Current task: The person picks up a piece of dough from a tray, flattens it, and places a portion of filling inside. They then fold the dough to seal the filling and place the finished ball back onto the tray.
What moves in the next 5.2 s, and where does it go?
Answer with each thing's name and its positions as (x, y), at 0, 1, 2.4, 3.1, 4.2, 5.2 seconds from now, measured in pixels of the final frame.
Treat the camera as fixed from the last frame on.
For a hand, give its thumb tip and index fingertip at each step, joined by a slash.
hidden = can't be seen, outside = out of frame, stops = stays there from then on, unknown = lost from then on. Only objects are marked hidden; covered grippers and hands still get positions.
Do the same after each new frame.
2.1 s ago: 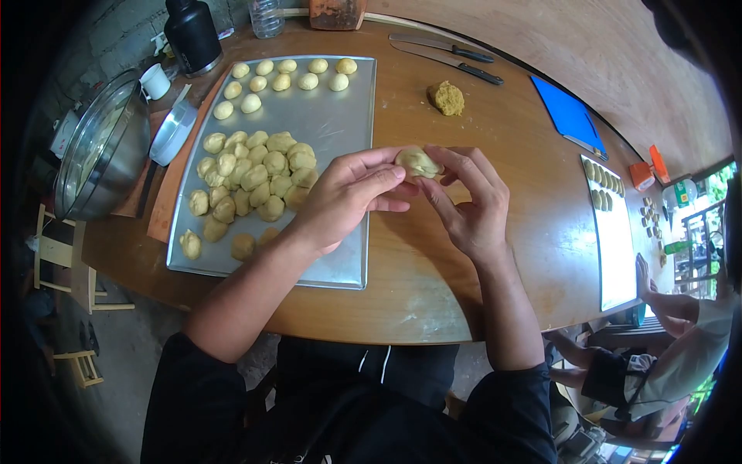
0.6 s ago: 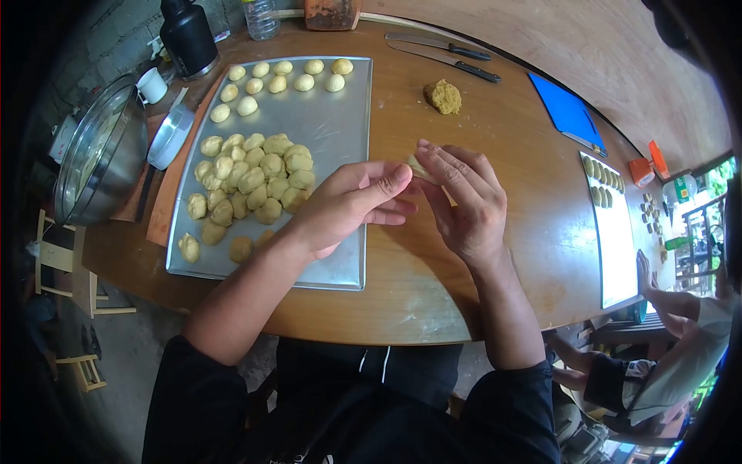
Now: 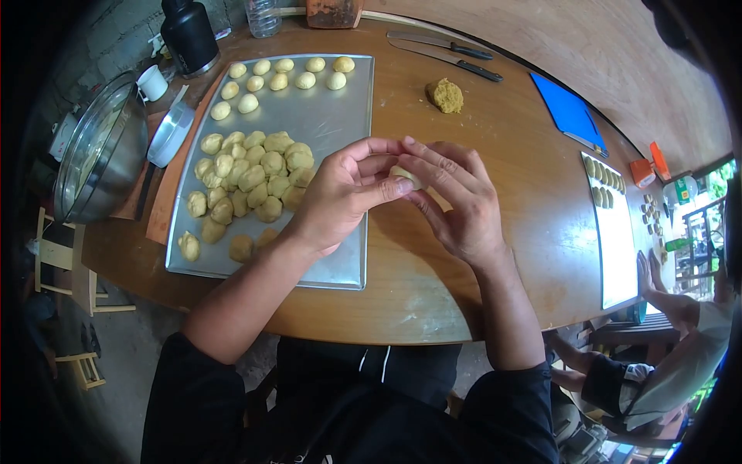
pale yellow dough ball: (405, 177) (393, 179) (404, 177) (420, 177) (421, 177) (412, 185)
left hand: (405, 187)/(412, 146) (405, 186)/(405, 158) (399, 164)/(423, 176) (402, 167)/(422, 174) (402, 165)/(411, 170) (405, 174)/(416, 175)
right hand: (405, 197)/(405, 155) (394, 207)/(393, 167) (407, 195)/(402, 157) (408, 194)/(416, 148) (408, 200)/(419, 152) (403, 202)/(410, 157)

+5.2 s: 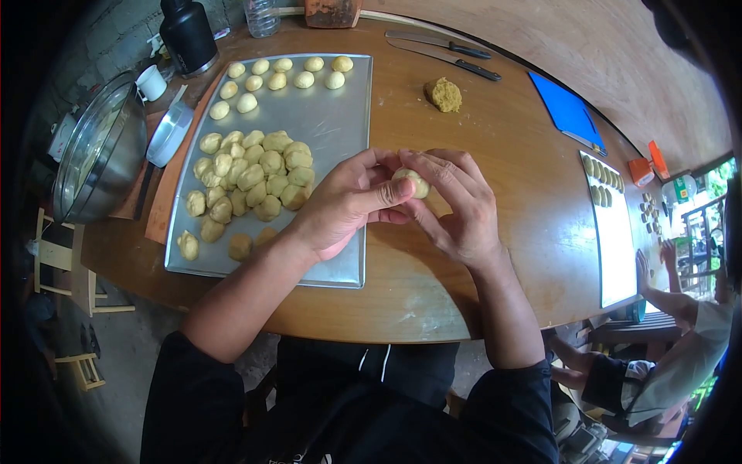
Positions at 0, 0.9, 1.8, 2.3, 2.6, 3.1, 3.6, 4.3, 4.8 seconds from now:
pale yellow dough ball: (410, 183) (408, 184) (413, 182) (423, 183) (417, 184) (422, 180) (429, 171) (412, 167) (417, 172)
left hand: (403, 172)/(414, 174) (413, 197)/(420, 175) (425, 200)/(415, 164) (414, 175)/(430, 188) (412, 185)/(421, 190) (401, 169)/(423, 188) (401, 169)/(418, 168) (407, 175)/(419, 157) (403, 167)/(424, 168)
right hand: (402, 201)/(409, 155) (404, 206)/(406, 166) (410, 198)/(414, 170) (412, 194)/(422, 165) (397, 202)/(411, 164) (405, 196)/(411, 148) (415, 185)/(423, 152) (416, 191)/(420, 152) (415, 187)/(415, 156)

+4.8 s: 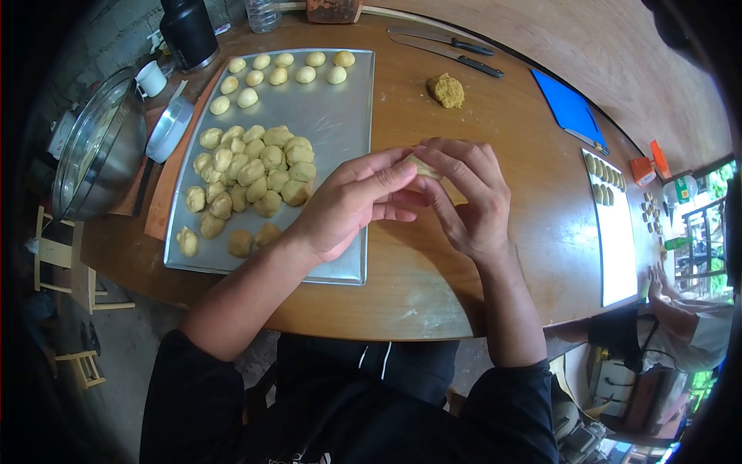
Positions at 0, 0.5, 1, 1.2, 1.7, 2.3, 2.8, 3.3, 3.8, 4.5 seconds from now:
pale yellow dough ball: (421, 167) (407, 166) (412, 164) (409, 161) (407, 175) (414, 173) (417, 179) (422, 177) (420, 177) (426, 166)
left hand: (407, 162)/(427, 164) (403, 161)/(415, 160) (403, 164)/(416, 171) (403, 167)/(416, 160) (408, 169)/(420, 165) (411, 172)/(419, 172) (420, 191)/(419, 182) (418, 174)/(420, 176) (417, 180)/(427, 171) (405, 160)/(424, 184)
right hand: (418, 183)/(419, 151) (411, 187)/(413, 144) (414, 185)/(416, 141) (413, 182)/(414, 141) (401, 197)/(416, 153) (404, 194)/(417, 151) (402, 199)/(411, 157) (411, 193)/(425, 161) (410, 195)/(415, 154) (415, 186)/(421, 149)

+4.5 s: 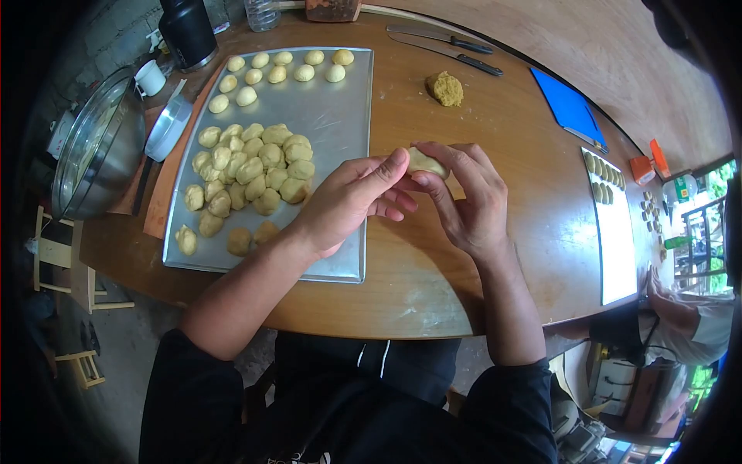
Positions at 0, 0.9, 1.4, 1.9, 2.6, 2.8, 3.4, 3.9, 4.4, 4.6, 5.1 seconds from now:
pale yellow dough ball: (424, 164) (417, 175) (415, 175) (425, 167) (418, 171) (426, 161) hidden hidden hidden hidden hidden
left hand: (404, 157)/(423, 182) (401, 161)/(416, 178) (404, 161)/(419, 172) (401, 152)/(424, 173) (406, 161)/(415, 181) (409, 163)/(409, 170) (446, 406)/(447, 393) (453, 391)/(453, 384) stops
right hand: (414, 183)/(420, 147) (406, 194)/(409, 144) (405, 187)/(410, 150) (412, 187)/(421, 143) (405, 195)/(412, 143) (416, 180)/(422, 145) (430, 217)/(439, 201) (429, 203)/(423, 195) (438, 221)/(437, 208) (427, 195)/(428, 184) (431, 215)/(429, 205)

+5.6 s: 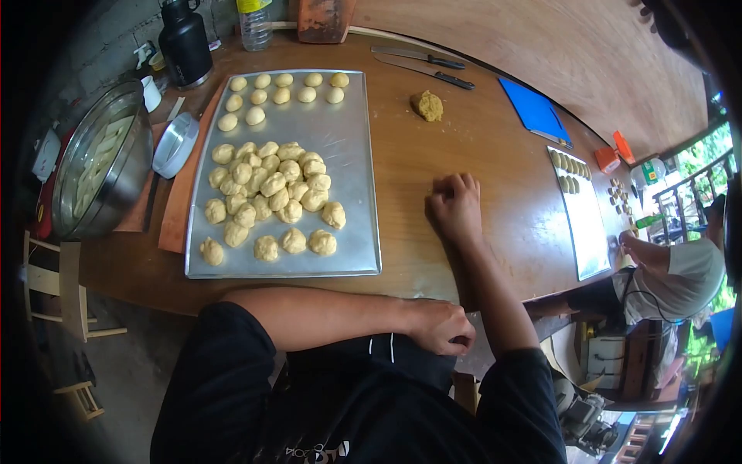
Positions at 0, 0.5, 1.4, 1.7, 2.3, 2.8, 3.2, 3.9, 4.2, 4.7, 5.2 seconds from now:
right hand: (443, 196)/(441, 188) (421, 189)/(417, 183) (428, 203)/(427, 194) (430, 183)/(429, 178) (475, 188)/(463, 187) (467, 183)/(462, 193) (457, 190)/(457, 183) (423, 191)/(422, 173) (426, 190)/(422, 171) (423, 204)/(421, 189) (431, 183)/(431, 171)

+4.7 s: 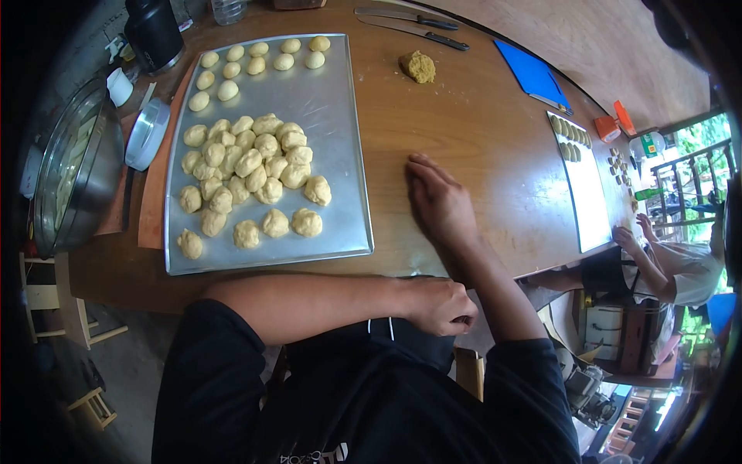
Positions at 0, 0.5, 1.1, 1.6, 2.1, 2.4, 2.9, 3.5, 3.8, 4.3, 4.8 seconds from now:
right hand: (417, 173)/(414, 156) (425, 149)/(425, 136) (427, 165)/(423, 147) (425, 149)/(422, 130) (413, 168)/(409, 150) (416, 162)/(411, 146) (426, 150)/(421, 135) (427, 160)/(421, 144) (421, 163)/(417, 146) (427, 146)/(423, 131) (412, 155)/(407, 137)

